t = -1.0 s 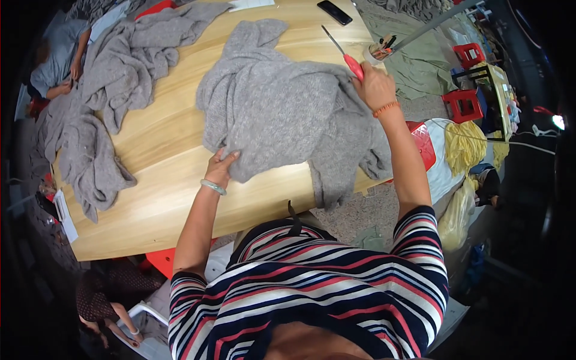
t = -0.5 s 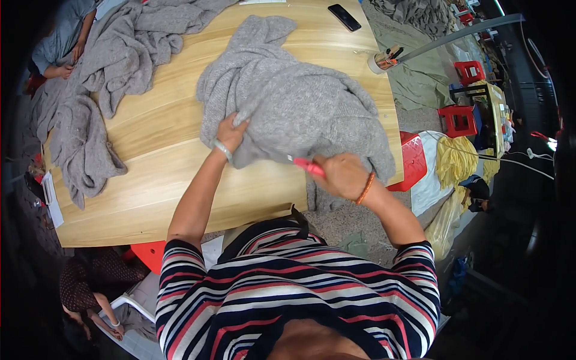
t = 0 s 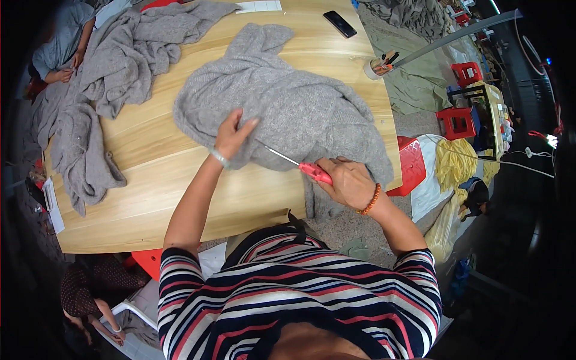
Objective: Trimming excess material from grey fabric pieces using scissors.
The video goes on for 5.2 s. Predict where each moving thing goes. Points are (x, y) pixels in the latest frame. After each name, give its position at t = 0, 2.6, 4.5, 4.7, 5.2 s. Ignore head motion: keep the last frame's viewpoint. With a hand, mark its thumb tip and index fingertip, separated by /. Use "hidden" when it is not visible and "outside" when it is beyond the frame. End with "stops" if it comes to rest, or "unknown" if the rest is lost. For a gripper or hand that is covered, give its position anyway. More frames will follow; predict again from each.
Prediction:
red-handled tool with metal shaft: (311, 170) (346, 145) (341, 139) (339, 138) (345, 110)
grey knit sweater: (270, 106) (178, 66) (158, 78) stops
grey knit sweater: (364, 153) (364, 153) (364, 153) (364, 153) (302, 123)
left hand: (255, 123)/(251, 116) (211, 100)/(202, 70) (178, 138)/(169, 127) (227, 155)/(216, 122) (216, 145)/(218, 137)
right hand: (319, 179)/(325, 169) (347, 154)/(352, 146) (342, 155)/(345, 132) (342, 151)/(343, 132) (346, 123)/(345, 106)

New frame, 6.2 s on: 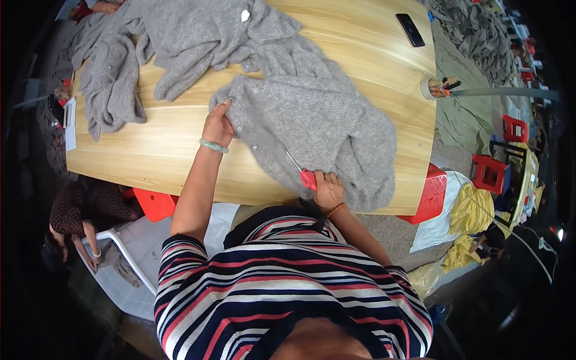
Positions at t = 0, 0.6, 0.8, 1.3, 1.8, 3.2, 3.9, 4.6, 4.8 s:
red-handled tool with metal shaft: (307, 177) (376, 168) (336, 153) (346, 151) (365, 167) (387, 111) (336, 110) (390, 52) hidden
grey knit sweater: (311, 135) (311, 131) (309, 133) (310, 131) (310, 137) (340, 166) (336, 184) (326, 192) (375, 194)
left hand: (228, 101)/(232, 98) (288, 97)/(287, 92) (285, 97)/(286, 96) (280, 114)/(284, 113) (281, 113)/(282, 111) (338, 149)/(328, 121) (348, 234)/(340, 228) (280, 270)/(287, 240) (260, 285)/(259, 243)
right hand: (316, 187)/(317, 175) (376, 175)/(383, 165) (337, 164)/(347, 157) (348, 160)/(354, 149) (367, 179)/(371, 167) (378, 123)/(374, 108) (333, 131)/(337, 111) (374, 84)/(367, 55) (504, 54)/(507, 29)

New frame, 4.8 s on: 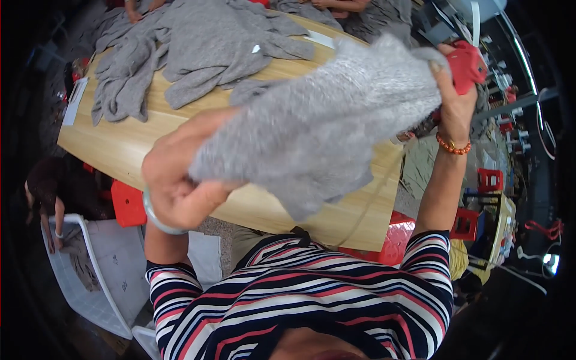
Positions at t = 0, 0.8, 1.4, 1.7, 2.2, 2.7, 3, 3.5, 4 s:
red-handled tool with metal shaft: (467, 65) (350, 178) (338, 217) (346, 212) (349, 216) (348, 212) (339, 209) (327, 176) (324, 160)
grey knit sweater: (320, 126) (298, 146) (294, 136) (297, 135) (291, 135) (284, 137) (279, 138) (263, 129) (191, 33)
left hand: (233, 180)/(241, 146) (286, 185)/(283, 174) (275, 166)/(269, 144) (297, 166)/(296, 157) (290, 178)/(289, 170) (288, 180)/(286, 175) (262, 194)/(244, 162) (242, 167)/(251, 142) outside
right hand: (431, 67)/(437, 50) (345, 187)/(349, 177) (340, 222)/(341, 211) (345, 221)/(349, 211) (346, 224)/(350, 216) (346, 220)/(349, 212) (336, 217)/(339, 207) (321, 182)/(326, 171) (319, 164)/(327, 156)

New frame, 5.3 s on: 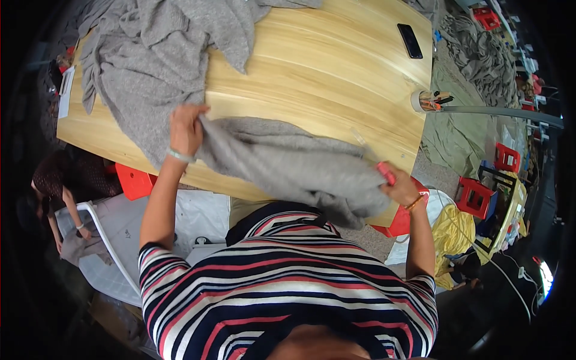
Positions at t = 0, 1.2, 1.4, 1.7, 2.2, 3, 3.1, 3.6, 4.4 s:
red-handled tool with metal shaft: (384, 172) (323, 154) (323, 154) (314, 148) (308, 165) (351, 139) (349, 142) (339, 157) (379, 114)
grey knit sweater: (292, 166) (297, 150) (296, 150) (294, 144) (297, 145) (306, 143) (304, 143) (303, 142) (300, 90)
left hand: (195, 125)/(207, 112) (268, 142)/(271, 114) (262, 123)/(256, 99) (265, 119)/(256, 99) (250, 126)/(256, 109) (309, 138)/(307, 119) (309, 138)/(307, 120) (307, 139)/(306, 119) (189, 133)/(206, 127)
right hand: (380, 186)/(376, 166) (326, 161)/(330, 150) (325, 162)/(327, 149) (316, 157)/(321, 147) (311, 170)/(313, 155) (351, 144)/(354, 137) (349, 147)/(352, 140) (336, 164)/(338, 157) (382, 122)/(382, 99)

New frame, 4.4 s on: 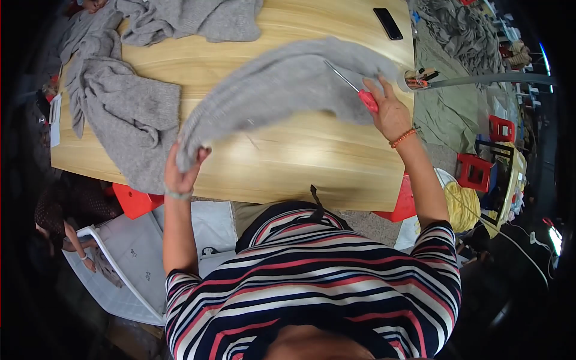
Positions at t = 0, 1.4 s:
red-handled tool with metal shaft: (366, 100) (331, 163)
left hand: (179, 143)/(196, 135) (265, 152)/(263, 147)
right hand: (371, 108)/(367, 84) (333, 169)/(333, 158)

